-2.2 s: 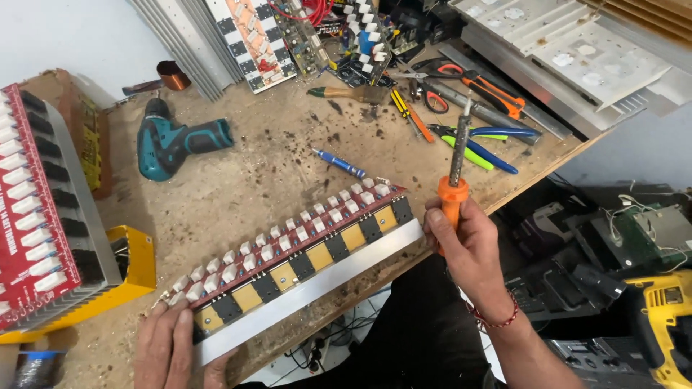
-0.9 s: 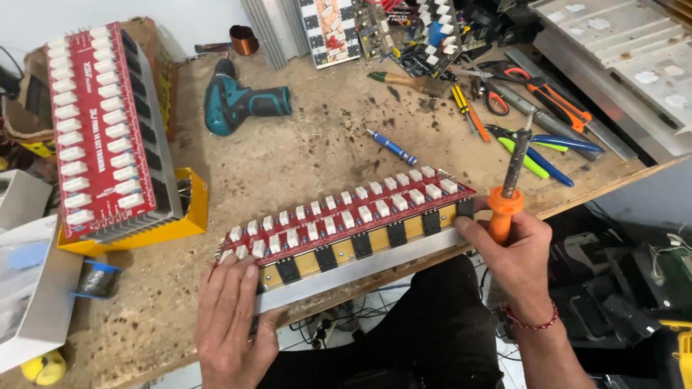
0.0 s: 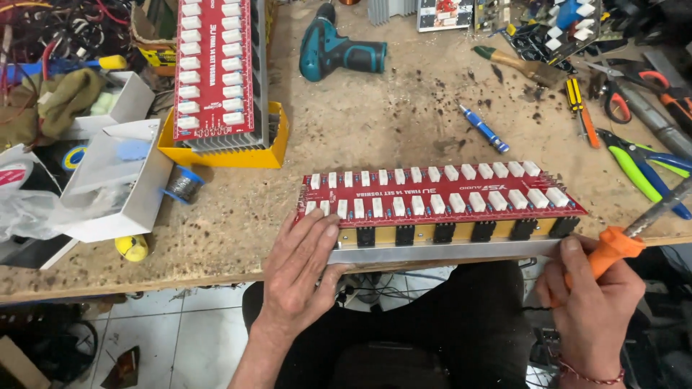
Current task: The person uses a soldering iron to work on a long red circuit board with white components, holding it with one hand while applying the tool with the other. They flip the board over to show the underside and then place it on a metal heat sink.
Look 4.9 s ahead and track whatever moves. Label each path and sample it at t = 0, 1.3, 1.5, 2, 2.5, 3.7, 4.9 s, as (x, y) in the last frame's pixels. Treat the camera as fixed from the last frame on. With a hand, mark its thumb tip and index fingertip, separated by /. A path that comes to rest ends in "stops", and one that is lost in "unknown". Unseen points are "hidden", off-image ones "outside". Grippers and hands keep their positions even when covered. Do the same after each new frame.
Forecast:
long red circuit board on aluminium heat sink: (438, 211) (435, 209) (432, 216) (423, 218) (423, 213) (422, 239) (383, 184)
orange-handled soldering iron: (619, 244) (629, 240) (625, 255) (622, 272) (636, 261) (606, 322) (632, 337)
left hand: (350, 261)/(334, 229) (402, 215)/(400, 240) (411, 215)/(417, 208) (409, 227)/(386, 254) (412, 207)/(397, 236) (393, 242)/(378, 252) (376, 137)/(390, 151)
right hand: (571, 237)/(564, 245) (564, 226)/(568, 249) (571, 241)/(572, 253) (558, 267)/(557, 263) (567, 254)/(564, 266) (542, 320)/(538, 317) (574, 325)/(561, 309)

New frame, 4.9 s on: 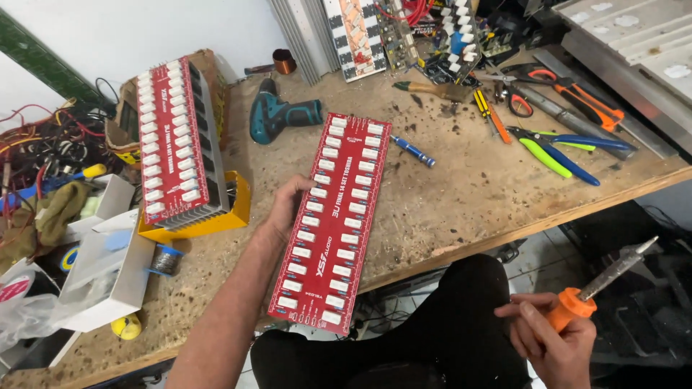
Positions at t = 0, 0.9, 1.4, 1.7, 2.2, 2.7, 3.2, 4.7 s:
long red circuit board on aluminium heat sink: (333, 219) (337, 222) (335, 219) (338, 217) (341, 219) (339, 221) (333, 219) (349, 231)
orange-handled soldering iron: (574, 304) (564, 295) (554, 299) (558, 305) (553, 284) (442, 124) (440, 135) (510, 186)
left hand: (315, 183)/(335, 190) (331, 180)/(346, 192) (330, 176)/(335, 179) (347, 163)/(349, 173) (347, 167)/(347, 178) (318, 301)/(238, 279) (321, 295)/(238, 261) (274, 298)/(234, 230)
right hand: (526, 306)/(513, 294) (520, 302)/(508, 287) (514, 305)/(501, 291) (519, 309)/(505, 297) (514, 287)/(499, 284) (425, 159)/(416, 139) (427, 173)/(413, 159) (459, 216)/(465, 204)

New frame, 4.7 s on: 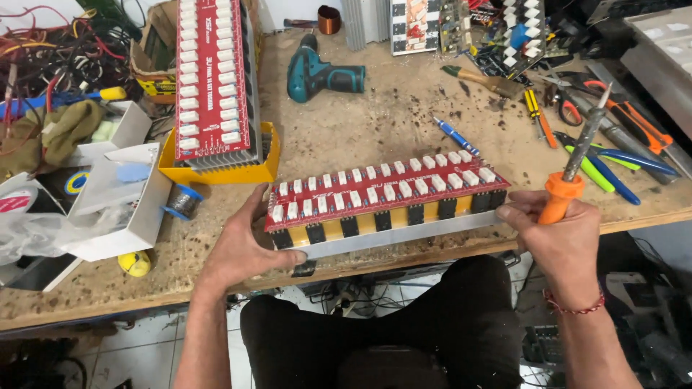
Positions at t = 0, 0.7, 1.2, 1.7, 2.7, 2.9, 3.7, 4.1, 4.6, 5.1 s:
long red circuit board on aluminium heat sink: (387, 205) (389, 195) (392, 186) (411, 181) (378, 193) (375, 192) (376, 191) (365, 196) (387, 188) (387, 189)
orange-handled soldering iron: (563, 187) (556, 161) (551, 165) (554, 173) (562, 203) (562, 203) (565, 206) (569, 208) stops
left hand: (301, 260)/(262, 184) (321, 238)/(290, 192) (323, 242)/(301, 167) (354, 218)/(348, 157) (462, 203)/(484, 183) (457, 212)/(478, 186) (459, 210)/(467, 155) (460, 207)/(459, 167) (371, 164)/(402, 129) (257, 174)/(251, 145)
right hand: (501, 209)/(510, 198) (503, 182)/(504, 181) (498, 180)/(497, 176) (496, 186)/(496, 184) (498, 209)/(498, 203) (497, 209)/(499, 204) (497, 211)/(497, 205) (498, 214)/(502, 205) (497, 211)/(500, 205) (499, 208)/(503, 206)

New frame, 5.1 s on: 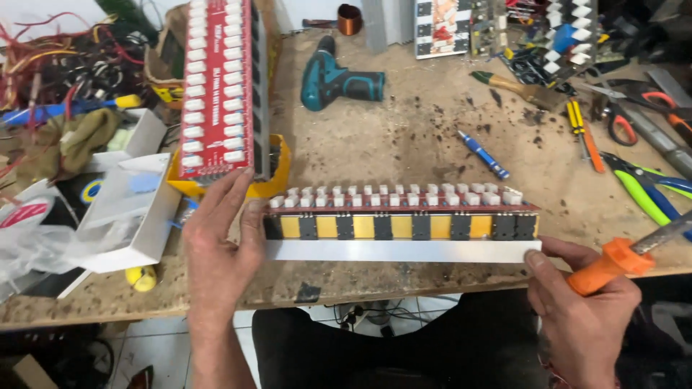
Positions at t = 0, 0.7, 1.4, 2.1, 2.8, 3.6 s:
long red circuit board on aluminium heat sink: (400, 224) (394, 223) (377, 226) (380, 219) (391, 218) (389, 222)
orange-handled soldering iron: (625, 257) (589, 256) (602, 263) (591, 252) (591, 254) (596, 261)
left hand: (256, 203)/(249, 171) (253, 240)/(250, 198) (259, 239)/(252, 200) (263, 235)/(247, 196) (273, 234)/(259, 194) (273, 239)/(251, 200)
right hand: (532, 249)/(537, 247) (519, 242)/(541, 226) (518, 246)/(533, 225) (515, 245)/(525, 217) stops

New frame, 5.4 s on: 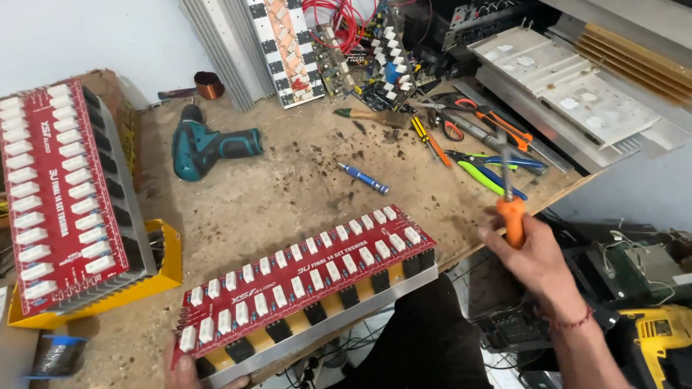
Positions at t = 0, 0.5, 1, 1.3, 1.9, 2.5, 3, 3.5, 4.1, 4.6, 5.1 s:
long red circuit board on aluminium heat sink: (310, 290) (314, 285) (314, 287) (317, 292) (319, 295) (326, 317) outside outside outside (258, 374) (295, 355)
orange-handled soldering iron: (510, 207) (418, 161) (423, 159) stops
left hand: (242, 370)/(185, 360) (239, 379)/(198, 357) (241, 385)/(192, 360) (237, 380)/(170, 364) (211, 386)/(153, 367) outside/(303, 363) outside outside outside outside/(222, 385) (283, 388)/(257, 379)
right hand: (482, 232)/(488, 232) (424, 176)/(431, 162) (453, 221)/(423, 203) (412, 295)/(407, 210) (410, 320)/(416, 207) (418, 372)/(457, 245) outside unknown

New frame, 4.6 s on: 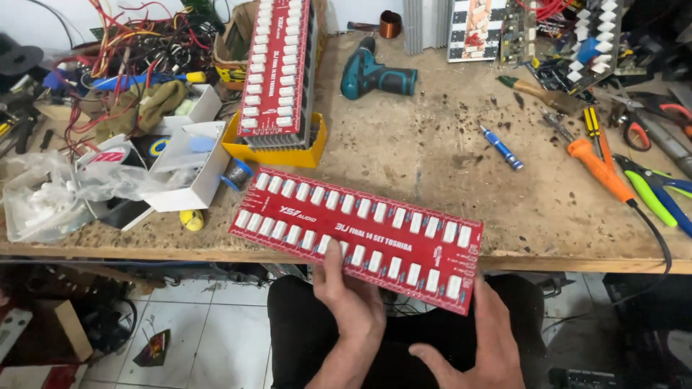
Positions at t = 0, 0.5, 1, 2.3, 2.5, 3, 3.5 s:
long red circuit board on aluminium heat sink: (357, 236) (385, 243) (389, 226) (373, 196) (366, 193) (359, 194) (374, 197)
left hand: (333, 249)/(328, 233) (372, 251)/(351, 244) (379, 261)/(360, 232) (249, 202)/(263, 168) (247, 208)/(252, 170) (254, 214)/(248, 177) (262, 220)/(256, 184)
right hand: (416, 345)/(482, 274) (475, 300)/(500, 268) (486, 264)/(507, 226) (482, 203)/(509, 157) (481, 192)/(494, 156) (470, 191)/(479, 156) (485, 201)/(503, 165)

